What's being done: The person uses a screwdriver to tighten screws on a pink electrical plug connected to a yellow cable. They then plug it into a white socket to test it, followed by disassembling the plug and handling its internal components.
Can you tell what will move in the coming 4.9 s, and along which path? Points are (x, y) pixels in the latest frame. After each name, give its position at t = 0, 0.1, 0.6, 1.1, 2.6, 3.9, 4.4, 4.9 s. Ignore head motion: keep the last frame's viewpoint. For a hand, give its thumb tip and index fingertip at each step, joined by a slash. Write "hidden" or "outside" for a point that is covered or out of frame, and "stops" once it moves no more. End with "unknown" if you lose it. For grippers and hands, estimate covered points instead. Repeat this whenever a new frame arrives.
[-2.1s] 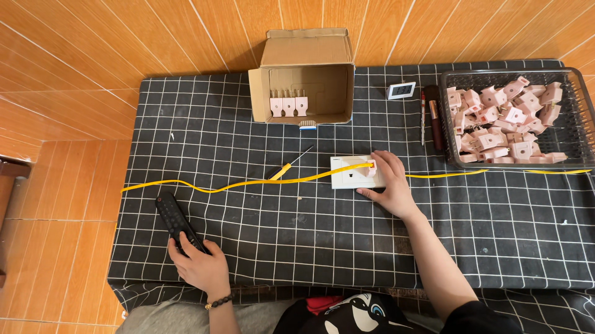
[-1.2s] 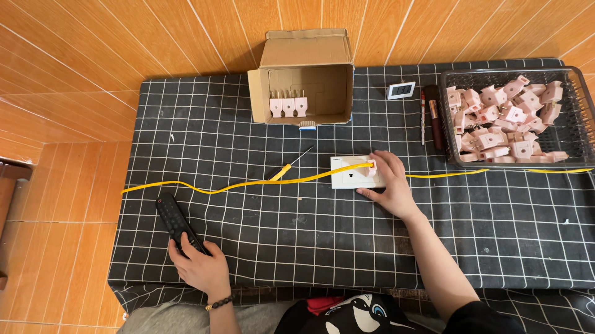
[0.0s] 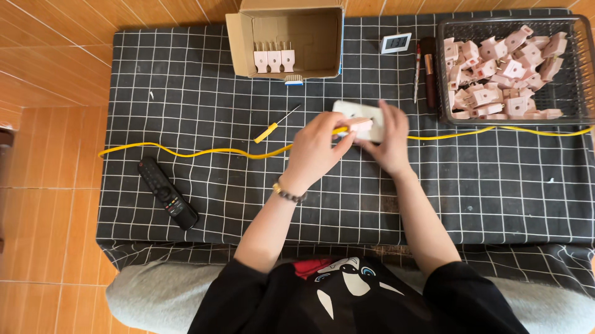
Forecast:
white wall socket: (359, 120) (371, 114) (380, 112) stops
yellow and blue screwdriver: (275, 125) (275, 125) (275, 125) (285, 135) (307, 129) (296, 125) stops
pink plug body: (359, 126) (347, 130) (336, 122) stops
left hand: (354, 133)/(346, 124) (346, 143)/(332, 136) (330, 149)/(329, 146) (270, 136)/(275, 130) (306, 143)/(313, 136) (289, 127)/(295, 123) (285, 115)/(287, 131) (286, 112)/(288, 123)
right hand: (354, 142)/(381, 101) (364, 134)/(399, 98) (336, 127)/(327, 126) (328, 130)/(325, 123) (323, 131)/(322, 121) (329, 130)/(329, 116) (328, 130)/(327, 116) (328, 129)/(332, 112)

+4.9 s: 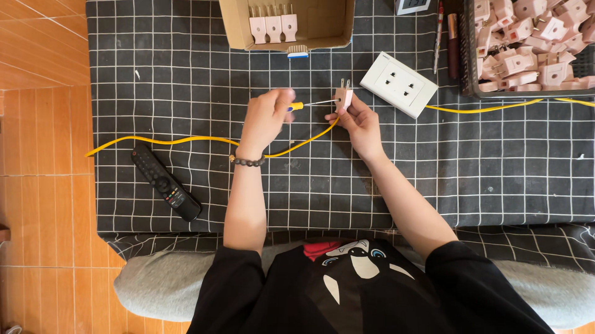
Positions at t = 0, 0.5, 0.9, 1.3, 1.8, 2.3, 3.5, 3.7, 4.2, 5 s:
yellow and blue screwdriver: (302, 106) (300, 106) (291, 97) (289, 101) (290, 101) (290, 101) (290, 101) (290, 101) (290, 101) (284, 92)
pink plug body: (343, 98) (343, 99) (351, 100) (353, 101) (354, 101) (356, 101) (358, 99) (355, 104) (334, 112) (334, 112)
pink plug cover half: hidden hidden (342, 99) (342, 99) (343, 99) (345, 99) (323, 98) stops
left hand: (292, 88)/(294, 101) (296, 99)/(298, 96) (273, 78)/(281, 97) (285, 103)/(280, 93) (205, 169)/(177, 159) (208, 176)/(173, 165) (323, 144)/(323, 125) (312, 135)/(319, 127) (316, 140)/(321, 133) (277, 100)/(282, 87)
right hand: (339, 106)/(343, 86) (344, 105)/(342, 87) (339, 107)/(348, 85) (343, 106)/(354, 87) (346, 108)/(354, 89) (347, 108)/(354, 89) (354, 102)/(360, 85) (355, 100)/(359, 83) (364, 98)/(354, 91) (361, 97)/(355, 92)

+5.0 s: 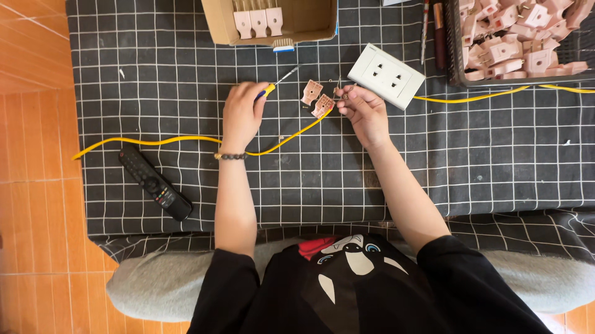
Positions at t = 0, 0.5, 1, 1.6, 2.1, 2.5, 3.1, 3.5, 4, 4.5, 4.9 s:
yellow and blue screwdriver: (272, 86) (300, 109) (297, 106) (299, 108) (297, 112) (295, 111) (271, 91) (258, 92) stops
metal plug pin: (352, 89) (350, 90) (345, 93) (344, 94) (342, 95) (340, 95) (340, 96) (343, 92) (344, 97) (344, 102) (345, 104)
left hand: (265, 94)/(270, 81) (299, 112)/(298, 104) (294, 108)/(292, 102) (292, 110)/(296, 106) (288, 108)/(292, 111) (284, 101)/(289, 108) (262, 91)/(263, 87) (257, 97)/(253, 89) (293, 103)/(294, 99) (324, 126)/(324, 123) (323, 123)/(324, 119)
right hand: (350, 90)/(343, 84) (347, 90)/(341, 85) (345, 93)/(340, 89) (343, 93)/(339, 91) (342, 94)/(338, 91) (338, 96)/(336, 93) (338, 97)/(334, 95) (342, 93)/(337, 92) (348, 92)/(344, 88) (349, 96)/(345, 90) (353, 98)/(352, 95)

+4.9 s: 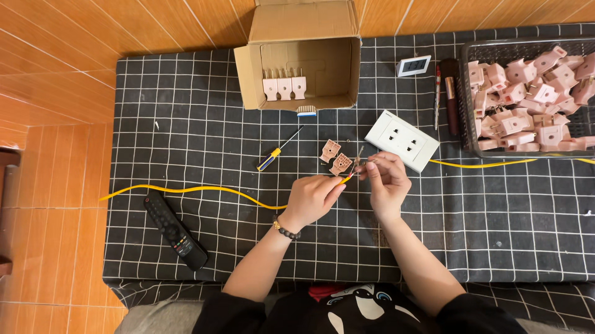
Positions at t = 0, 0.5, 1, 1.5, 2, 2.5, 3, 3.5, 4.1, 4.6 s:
metal plug pin: (363, 168) (379, 153) (380, 152) (378, 151) (378, 155) (376, 156) (375, 157) (375, 159) (376, 159) (371, 163)
metal plug pin: (359, 156) (373, 150) (373, 151) (372, 150) (371, 150) (370, 151) (370, 152) (370, 152) (371, 153) (364, 157)
left hand: (342, 186)/(343, 181) (204, 227)/(183, 219) (206, 243)/(176, 240) (210, 244)/(176, 241) (208, 244)/(175, 240) (208, 242)/(175, 240) (205, 238)/(172, 237) (205, 238)/(172, 238) (206, 239)/(173, 239) (214, 237)/(175, 236)
right hand: (371, 163)/(370, 161) (387, 152)/(386, 153) (387, 152)/(385, 153) (387, 152)/(386, 153) (385, 155)/(385, 153) (381, 157)/(380, 153) (381, 158)/(379, 152) (380, 158)/(378, 153) (381, 159)/(380, 153) (376, 161)/(375, 160)

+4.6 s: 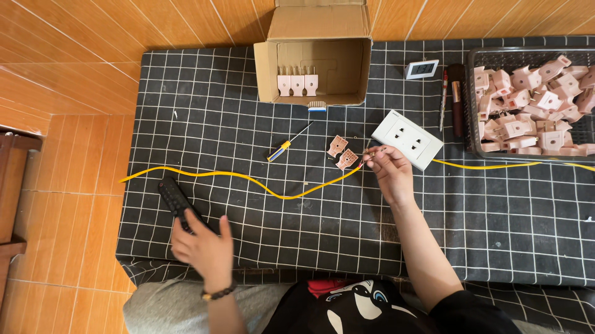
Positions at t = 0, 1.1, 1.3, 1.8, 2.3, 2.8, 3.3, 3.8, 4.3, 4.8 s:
yellow and blue screwdriver: (289, 142) (289, 142) (289, 142) (289, 142) (289, 142) (289, 142) (289, 142) (299, 157) (313, 168) (316, 168)
yellow plug cable: (245, 176) (247, 185) (247, 187) (243, 187) (239, 188) (241, 186) (241, 187) (237, 181) stops
metal plug pin: (373, 155) (354, 167) (351, 167) (347, 173) (359, 162) hidden hidden hidden hidden hidden
metal plug pin: (366, 149) (348, 164) (346, 164) (342, 164) (337, 163) (356, 175) (352, 176) (359, 168) stops
left hand: (222, 215)/(186, 212) (352, 183)/(348, 178) (347, 181)/(343, 178) (344, 183)/(341, 180) (336, 182)/(332, 176) (347, 192)/(353, 188) (292, 166)/(296, 162) (273, 152)/(281, 147) (301, 163)/(300, 160) (305, 169)/(306, 164)
right hand: (377, 154)/(376, 152) (357, 163)/(361, 163) (355, 166)/(358, 165) (347, 176)/(350, 175) (359, 162)/(364, 164) (360, 163)/(353, 163) (351, 164)/(346, 164) (361, 155)/(355, 153) stops

